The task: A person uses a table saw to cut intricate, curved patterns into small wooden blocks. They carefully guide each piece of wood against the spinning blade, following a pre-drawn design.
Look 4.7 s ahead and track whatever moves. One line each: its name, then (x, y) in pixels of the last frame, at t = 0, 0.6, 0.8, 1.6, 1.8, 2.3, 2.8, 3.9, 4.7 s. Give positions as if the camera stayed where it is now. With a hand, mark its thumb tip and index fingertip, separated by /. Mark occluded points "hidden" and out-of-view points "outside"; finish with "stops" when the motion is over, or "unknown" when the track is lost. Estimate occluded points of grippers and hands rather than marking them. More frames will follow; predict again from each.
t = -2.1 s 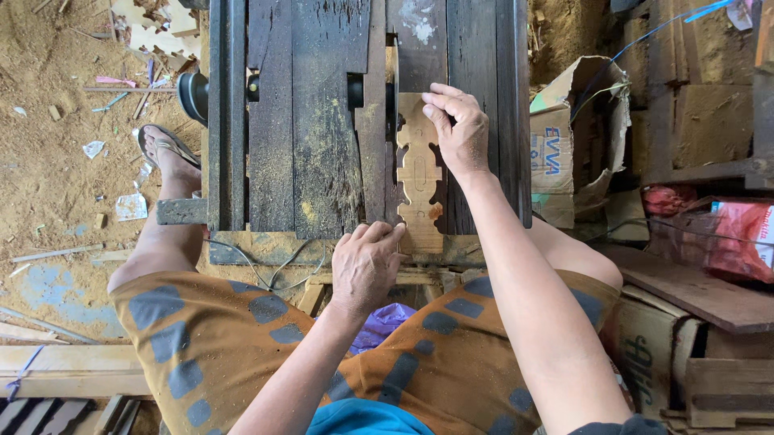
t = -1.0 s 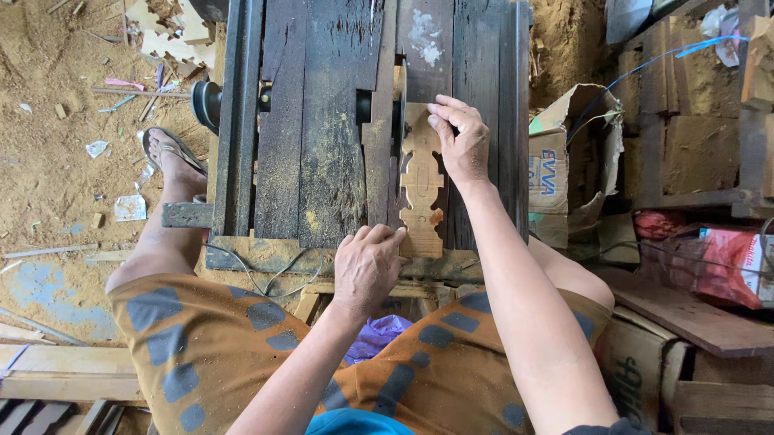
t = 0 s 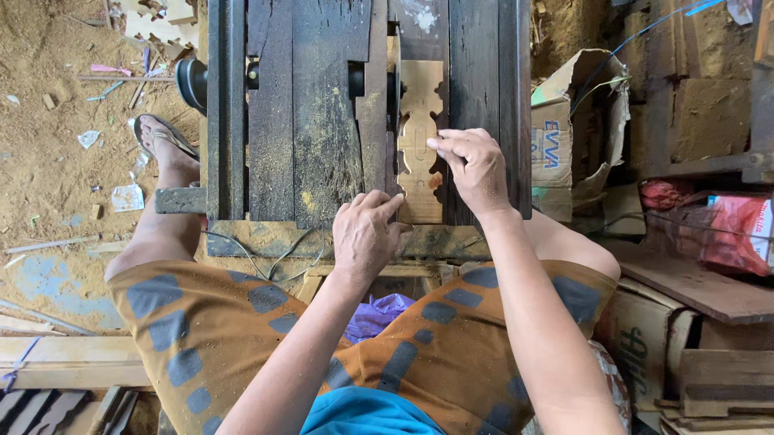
light scalloped wooden block: (420, 143) (420, 134) (420, 132) (421, 126) (421, 124) (420, 119) (421, 116) (399, 321) (314, 376)
left hand: (403, 230)/(403, 202) (404, 219)/(403, 192) (404, 217)/(402, 191) (400, 211)/(402, 186) (404, 209)/(403, 184) (403, 205)/(402, 180) (400, 200)/(403, 174) (328, 342)/(311, 300) (245, 382)/(240, 351)
right hand: (437, 149)/(430, 145) (436, 140)/(429, 138) (437, 138)/(429, 136) (437, 132)/(430, 131) (437, 130)/(430, 129) (437, 125)/(429, 122) (438, 118)/(430, 117) (447, 315)/(463, 271) (393, 364)/(390, 334)

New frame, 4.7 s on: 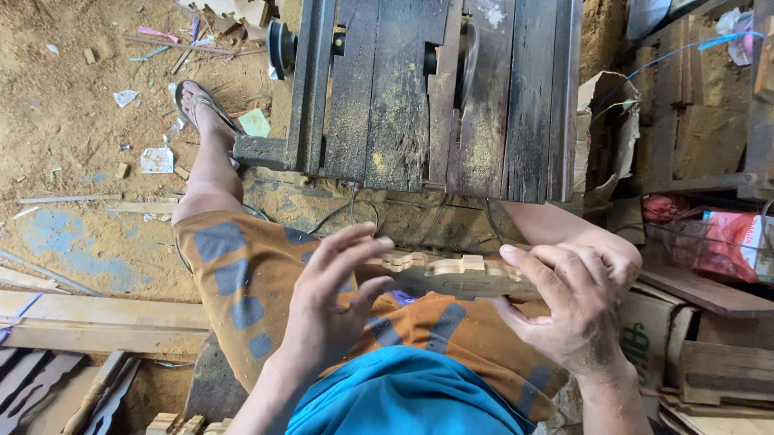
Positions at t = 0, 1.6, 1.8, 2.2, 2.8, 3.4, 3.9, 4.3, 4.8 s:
light scalloped wooden block: (450, 275) (137, 257) (86, 243) (86, 243) (86, 243) (86, 243) hidden hidden hidden
scalloped wooden block with dark streak: hidden hidden hidden hidden outside outside (284, 347) (405, 281) (437, 280)
left hand: (385, 278)/(387, 248) (136, 274)/(138, 285) (85, 283)/(87, 303) outside outside outside (267, 373)/(266, 322) (339, 325)/(300, 269) (357, 331)/(330, 266)

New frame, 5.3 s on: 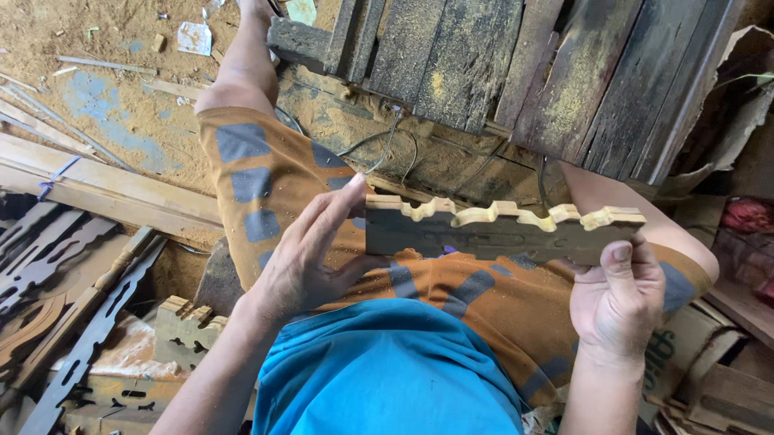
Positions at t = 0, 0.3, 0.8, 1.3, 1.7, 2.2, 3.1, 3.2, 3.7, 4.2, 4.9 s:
scalloped wooden block with dark streak: (498, 232) (496, 235) (487, 233) (468, 232) (481, 233) (505, 261) (527, 300) (530, 299) (528, 283) (527, 259) (514, 237)
left hand: (381, 259)/(359, 182) (378, 264)/(371, 190) (382, 283)/(375, 185) (357, 235)/(361, 176) (360, 229)/(372, 169) (372, 262)/(398, 192) (404, 279)/(426, 204) (400, 266)/(425, 200) (394, 242)/(395, 203) (430, 197)/(465, 160) (410, 245)/(427, 178)
right hand: (617, 247)/(624, 233) (614, 244)/(615, 223) (602, 236)/(610, 201) (563, 307)/(614, 207) (597, 287)/(628, 224) (604, 318)/(646, 256) (604, 393)/(668, 304) (603, 391)/(675, 314) (612, 360)/(702, 347) (593, 342)/(608, 298) (623, 266)/(674, 244)

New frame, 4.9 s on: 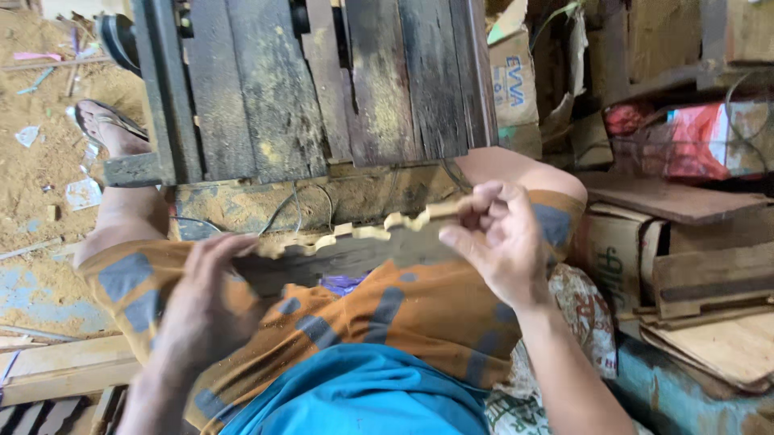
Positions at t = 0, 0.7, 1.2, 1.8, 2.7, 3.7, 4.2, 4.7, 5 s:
scalloped wooden block with dark streak: (351, 251) (390, 165) (390, 145) (389, 140) (389, 134) (386, 119) (385, 111) (383, 105) (381, 103)
left hand: (279, 299)/(256, 238) (391, 245)/(366, 213) (388, 232)/(381, 204) (385, 225)/(382, 198) (385, 222)/(381, 195) (381, 210)/(378, 182) (379, 201)/(376, 175) (372, 197)/(375, 172) (370, 195)/(375, 169)
right hand: (446, 233)/(474, 196) (395, 109)/(389, 90) (384, 91)/(382, 67) (384, 82)/(381, 60) (383, 75)/(379, 54) (382, 60)/(377, 38) (381, 50)/(377, 30) (377, 45)/(373, 22) (377, 41)/(373, 19)

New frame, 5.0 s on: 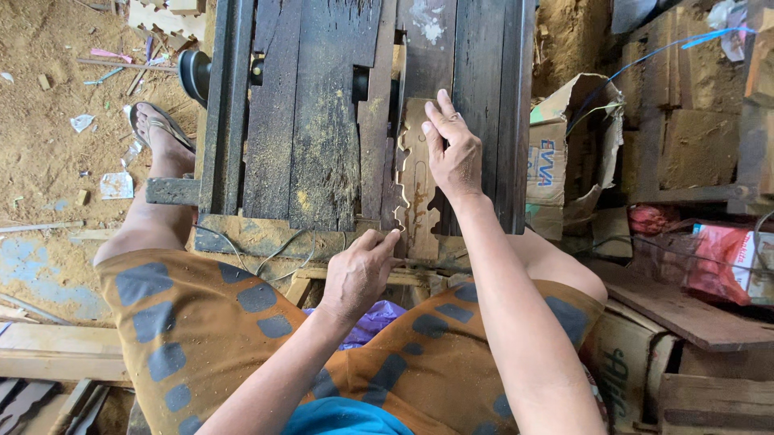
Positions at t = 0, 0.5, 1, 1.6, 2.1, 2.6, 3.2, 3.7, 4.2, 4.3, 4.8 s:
scalloped wooden block with dark streak: (418, 179) (418, 174) (418, 169) (417, 165) (418, 165) (441, 225) (438, 283) (439, 308) (443, 322) (441, 325) (417, 309)
left hand: (389, 261)/(400, 238) (389, 256)/(398, 233) (387, 251)/(398, 229) (392, 248)/(399, 224) (389, 251)/(397, 232) (351, 288)/(374, 273) (387, 298)/(406, 280) (355, 313)/(313, 268) (347, 344)/(321, 299) (342, 342)/(319, 298) (282, 308)/(303, 265)
right hand: (426, 124)/(427, 103) (426, 119)/(426, 98) (427, 114)/(426, 94) (426, 112)/(426, 90) (440, 112)/(449, 88) (510, 166)/(508, 143) (540, 275)/(544, 254) (561, 304)/(558, 281) (567, 319)/(567, 290) (557, 326)/(562, 286) (526, 325)/(518, 294)

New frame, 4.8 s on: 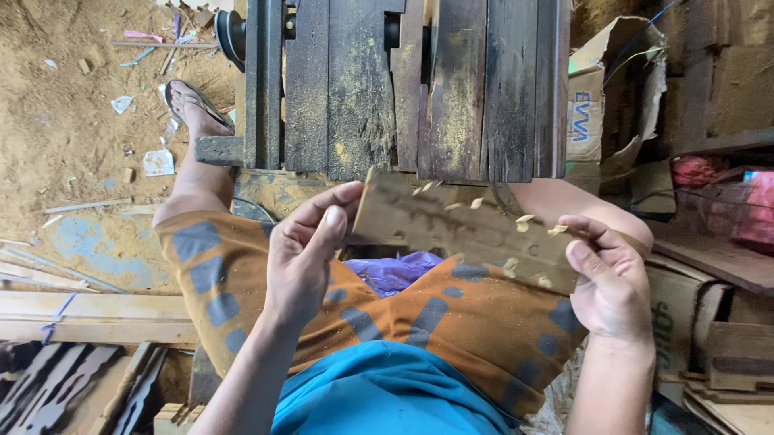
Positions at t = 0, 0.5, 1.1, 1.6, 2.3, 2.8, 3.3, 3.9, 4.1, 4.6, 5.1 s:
scalloped wooden block with dark streak: (469, 231) (471, 230) (411, 180) (408, 155) (412, 155) (412, 155) (411, 153) (413, 149) (412, 148) (412, 143) (413, 137)
left hand: (345, 222)/(358, 189) (370, 230)/(362, 200) (413, 164)/(388, 125) (412, 145)/(396, 101) (420, 145)/(403, 101) (418, 146)/(404, 100) (417, 144)/(403, 99) (420, 140)/(406, 96) (421, 139)/(406, 95) (423, 134)/(407, 89) (423, 127)/(407, 84)
right hand: (578, 247)/(568, 221) (570, 265)/(567, 238) (414, 245)/(428, 222) (411, 215)/(417, 198) (416, 215)/(422, 199) (416, 214)/(421, 200) (416, 213)/(421, 197) (417, 209)/(423, 193) (417, 208)/(423, 192) (418, 203)/(423, 189) (419, 198)/(426, 184)

